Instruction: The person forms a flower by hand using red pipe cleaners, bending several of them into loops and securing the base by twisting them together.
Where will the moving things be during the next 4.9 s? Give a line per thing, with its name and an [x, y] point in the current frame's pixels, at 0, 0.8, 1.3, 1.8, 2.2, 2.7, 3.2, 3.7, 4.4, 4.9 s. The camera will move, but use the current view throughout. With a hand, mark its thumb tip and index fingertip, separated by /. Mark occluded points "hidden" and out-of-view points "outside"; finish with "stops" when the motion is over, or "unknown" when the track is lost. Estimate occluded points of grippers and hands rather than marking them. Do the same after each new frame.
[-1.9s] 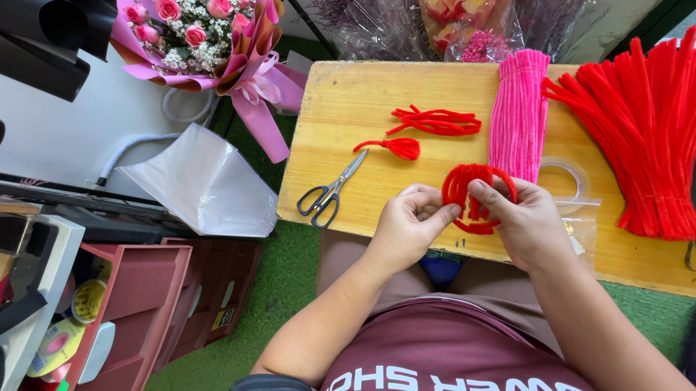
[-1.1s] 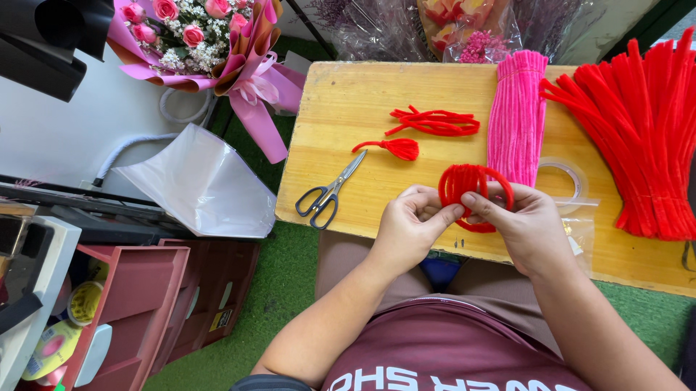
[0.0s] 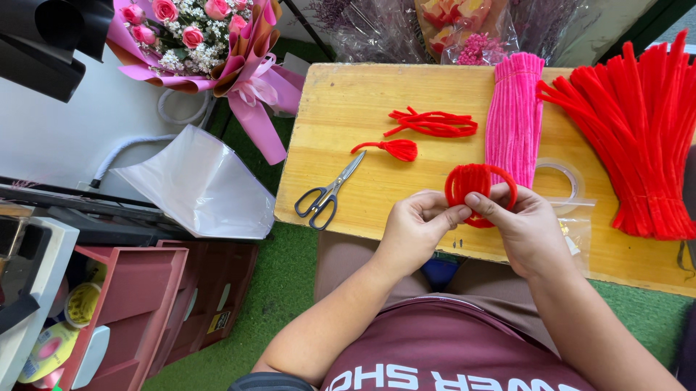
red looped pipe cleaner petal: [474, 189] [471, 191] [455, 187] [458, 187] [464, 188] [460, 187] [462, 188] [459, 189] [455, 188] [461, 191]
right hand: [471, 199]/[478, 199] [467, 198]/[474, 207] [506, 192]/[500, 179] [514, 200]/[518, 189] [477, 216]/[483, 213] [470, 218]/[476, 205] [482, 206]/[477, 206] [469, 216]/[472, 212] [472, 236]/[467, 211] [500, 257]/[462, 217]

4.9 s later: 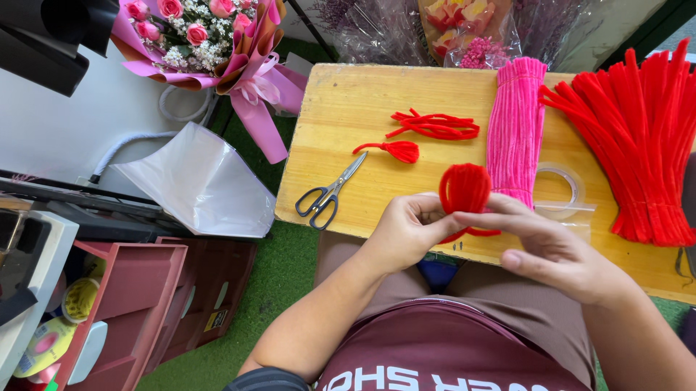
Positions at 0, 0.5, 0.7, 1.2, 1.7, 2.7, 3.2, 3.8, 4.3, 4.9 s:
red looped pipe cleaner petal: [464, 192] [480, 191] [488, 189] [488, 191] [487, 193] [460, 231] [461, 230] [496, 171] [515, 150] [511, 151]
left hand: [466, 218]/[472, 212] [467, 221]/[460, 200] [449, 202]/[463, 175] [454, 213]/[464, 183] [462, 223]/[462, 183] [485, 187]/[489, 227] [490, 191]/[495, 210] [438, 160]/[448, 149] [497, 188]/[477, 160] [488, 184]/[478, 170]
right hand: [503, 259]/[465, 218] [504, 255]/[455, 204] [513, 252]/[467, 200] [495, 255]/[460, 204] [492, 255]/[457, 207] [487, 294]/[435, 253] [484, 293]/[438, 249] [483, 233]/[463, 173] [513, 206]/[485, 144] [494, 208]/[477, 151]

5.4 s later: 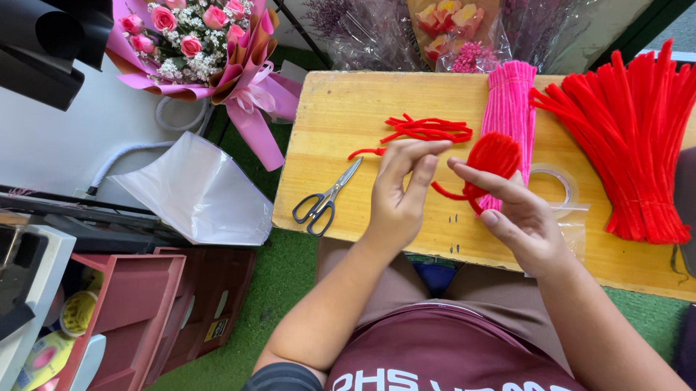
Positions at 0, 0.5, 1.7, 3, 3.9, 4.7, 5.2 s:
red looped pipe cleaner petal: [492, 163] [479, 177] [490, 167] [499, 168] [506, 165] [494, 165] [486, 163]
left hand: [432, 159]/[448, 145] [450, 173]/[452, 169] [455, 215]/[450, 215] [482, 211]/[454, 166] [475, 192]/[470, 178] [467, 193]/[462, 192] [459, 190]/[456, 187]
right hand: [482, 214]/[459, 168] [461, 226]/[448, 194] [474, 207]/[456, 181] [490, 226]/[460, 166] [498, 227]/[467, 164] [468, 232]/[451, 174] [520, 223]/[519, 170]

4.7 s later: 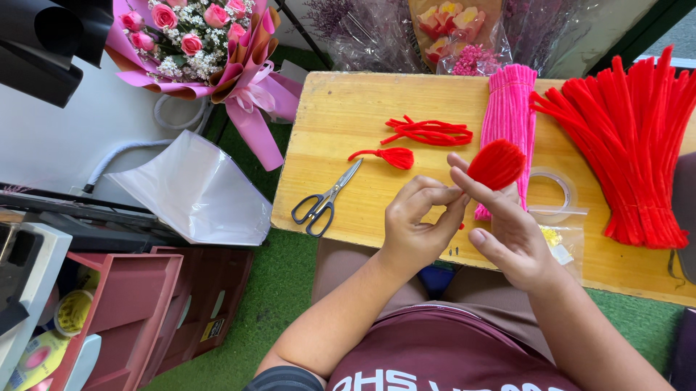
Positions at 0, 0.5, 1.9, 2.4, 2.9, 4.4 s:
red looped pipe cleaner petal: [495, 166] [487, 164] [494, 179] [481, 187] [469, 185] [489, 170]
left hand: [467, 194]/[462, 193] [460, 192]/[457, 188] [454, 184]/[453, 178] [459, 191]/[455, 189] [458, 167]/[474, 147] [468, 170]/[466, 150]
right hand: [468, 233]/[452, 175] [520, 225]/[520, 172] [479, 228]/[460, 198] [465, 242]/[452, 211] [457, 239]/[443, 207] [472, 220]/[460, 184]

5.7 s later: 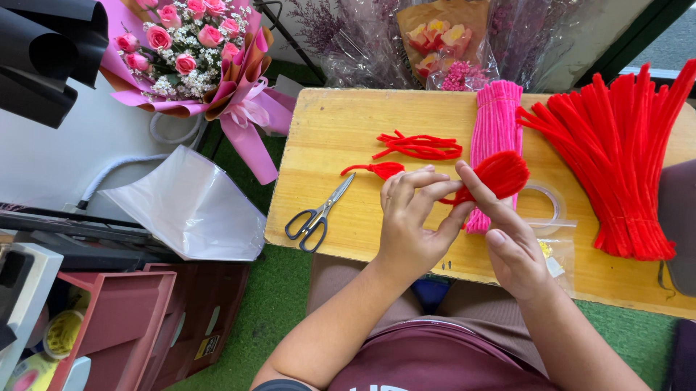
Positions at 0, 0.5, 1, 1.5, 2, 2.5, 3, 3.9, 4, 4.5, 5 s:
red looped pipe cleaner petal: [497, 177] [495, 178] [493, 179] [477, 168] [484, 192] [486, 194] [480, 202] [473, 231] [473, 232] [470, 235] [464, 198]
left hand: [471, 205]/[458, 185] [469, 206]/[461, 185] [464, 203]/[462, 199] [447, 191]/[447, 188] [456, 206]/[458, 205] [451, 203]/[454, 197] [447, 202]/[449, 196] [451, 210]/[459, 210] [452, 214]/[459, 209] [436, 207]/[460, 208] [423, 176]/[435, 179]
right hand: [490, 237]/[464, 172] [495, 237]/[462, 174] [485, 240]/[457, 185] [491, 223]/[488, 179] [496, 195]/[492, 181] [548, 183]/[502, 185] [504, 196]/[486, 195] [465, 226]/[454, 220] [462, 226]/[455, 222] [459, 227]/[450, 223] [471, 221]/[458, 197]

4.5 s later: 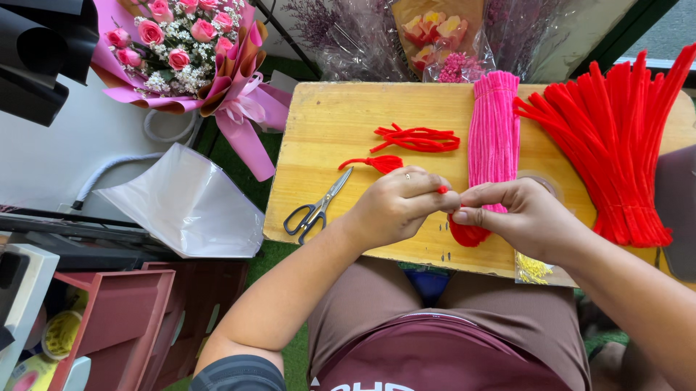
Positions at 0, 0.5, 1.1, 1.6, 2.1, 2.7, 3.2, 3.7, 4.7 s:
red looped pipe cleaner petal: [469, 226] [462, 188] [472, 192] [471, 193] [471, 222] [467, 226] [463, 217] [470, 173] [471, 177]
left hand: [434, 198]/[458, 199] [421, 167]/[433, 170] [425, 179]/[442, 179] [430, 180]/[442, 181] [439, 196]/[455, 195] [443, 208]/[461, 201] [445, 192]/[455, 180] [461, 193]/[454, 165] [449, 191]/[457, 159]
right hand: [457, 218]/[448, 214] [470, 212]/[456, 189] [469, 210]/[459, 189] [466, 211]/[453, 196] [461, 216]/[448, 209] [456, 218]/[445, 214] [449, 202]/[445, 199] [477, 152]/[470, 147] [478, 158]/[476, 151]

